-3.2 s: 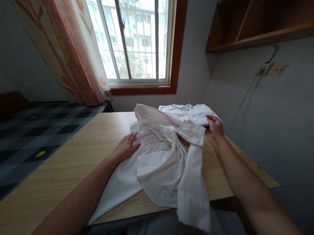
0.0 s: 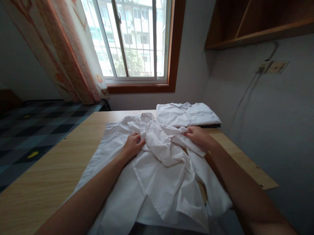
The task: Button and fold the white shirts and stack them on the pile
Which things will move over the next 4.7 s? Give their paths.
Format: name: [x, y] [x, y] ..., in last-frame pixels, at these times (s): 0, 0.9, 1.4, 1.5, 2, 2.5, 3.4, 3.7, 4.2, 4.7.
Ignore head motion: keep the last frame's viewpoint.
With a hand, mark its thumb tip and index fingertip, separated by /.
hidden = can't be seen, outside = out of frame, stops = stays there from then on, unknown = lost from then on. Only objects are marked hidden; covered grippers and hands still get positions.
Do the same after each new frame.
white long-sleeved button shirt: [157, 170] [158, 170] [158, 171] [158, 170] [157, 164] [155, 169] [160, 172] [171, 175] [175, 173] [173, 172]
left hand: [145, 139]/[144, 142] [147, 140]/[147, 142] [147, 140]/[147, 141] [148, 139]/[147, 143] [143, 138]/[141, 130] [112, 136]/[105, 137] [152, 121]/[152, 123] [175, 150]/[177, 143] [149, 135]/[149, 136] [147, 142]/[150, 139]
right hand: [183, 133]/[183, 135] [203, 114]/[205, 116] [190, 132]/[188, 130] [196, 126]/[192, 121] [212, 105]/[209, 100] [204, 128]/[199, 125] [172, 155]/[169, 158] [176, 141]/[176, 145] [170, 142]/[170, 136] [169, 137]/[178, 122]

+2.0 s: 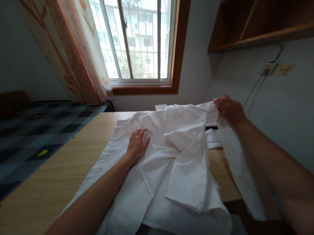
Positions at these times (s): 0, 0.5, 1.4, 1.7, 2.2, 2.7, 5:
white long-sleeved button shirt: [162, 164] [160, 169] [167, 171] [178, 175] [181, 173] [179, 172] [168, 173]
left hand: [148, 138]/[147, 130] [118, 136]/[112, 136] [159, 121]/[158, 123] [181, 150]/[182, 143] [155, 135]/[155, 136] [153, 142]/[155, 139] unknown
right hand: [217, 106]/[214, 102] [208, 129]/[203, 126] [177, 155]/[175, 158] [182, 142]/[182, 146] [175, 142]/[174, 137] [174, 138]/[183, 122] [179, 133]/[180, 130]

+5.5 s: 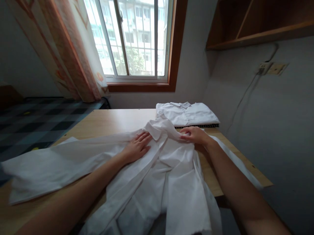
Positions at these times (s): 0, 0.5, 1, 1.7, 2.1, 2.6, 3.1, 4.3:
white long-sleeved button shirt: [159, 171] [154, 177] [157, 180] [164, 174] [161, 173] [158, 177] [156, 177] [158, 175]
left hand: [150, 146]/[153, 137] [140, 156]/[142, 143] [139, 142]/[137, 137] [132, 124]/[127, 126] [134, 122]/[133, 119] [143, 145]/[144, 139] [154, 135]/[149, 136] [163, 147]/[162, 137]
right hand: [179, 137]/[180, 134] [188, 135]/[193, 139] [177, 138]/[179, 143] [195, 116]/[196, 115] [176, 127]/[176, 120] [168, 162]/[165, 151] [158, 162]/[160, 148] [192, 133]/[194, 133]

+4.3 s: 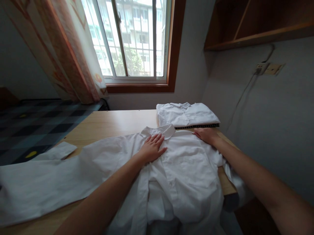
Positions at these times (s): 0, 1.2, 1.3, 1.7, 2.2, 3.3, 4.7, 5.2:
left hand: [166, 148]/[165, 138] [167, 150]/[166, 140] [167, 150]/[166, 140] [145, 135]/[151, 134] [149, 138]/[152, 131] [135, 139]/[132, 132] [156, 139]/[157, 134] [158, 139]/[159, 138]
right hand: [194, 133]/[196, 134] [195, 140]/[190, 135] [195, 138]/[192, 134] [163, 139]/[159, 137] [154, 143]/[158, 143] [159, 136]/[161, 139] [165, 132]/[163, 132] [163, 136]/[161, 134]

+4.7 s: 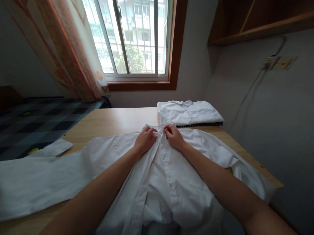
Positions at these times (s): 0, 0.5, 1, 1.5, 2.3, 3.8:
left hand: [155, 137]/[157, 132] [157, 138]/[159, 137] [157, 139]/[162, 137] [162, 139]/[160, 137] [158, 139]/[163, 139] [158, 137]/[158, 138]
right hand: [165, 130]/[163, 130] [163, 134]/[161, 132] [159, 137]/[161, 136] [164, 136]/[160, 137] [162, 136]/[162, 137] [160, 137]/[160, 137]

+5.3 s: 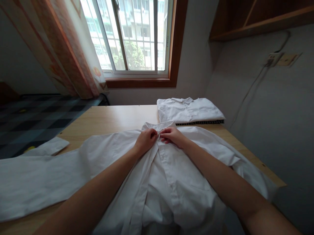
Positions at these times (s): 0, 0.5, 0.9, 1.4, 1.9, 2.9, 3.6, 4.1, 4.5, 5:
left hand: [156, 135]/[158, 136] [156, 136]/[158, 137] [159, 134]/[158, 138] [157, 135]/[157, 137] [156, 134]/[157, 132] [157, 133]/[156, 136] [155, 130]/[155, 133] [156, 136]/[158, 130] [152, 130]/[152, 132] [141, 129]/[139, 126]
right hand: [159, 136]/[159, 135] [159, 135]/[158, 136] [160, 136]/[159, 136] [161, 136]/[159, 136] [163, 135]/[160, 135] [164, 139]/[161, 140] [165, 136]/[161, 136] [167, 133]/[163, 126] [168, 133]/[164, 126] [180, 125]/[179, 122]

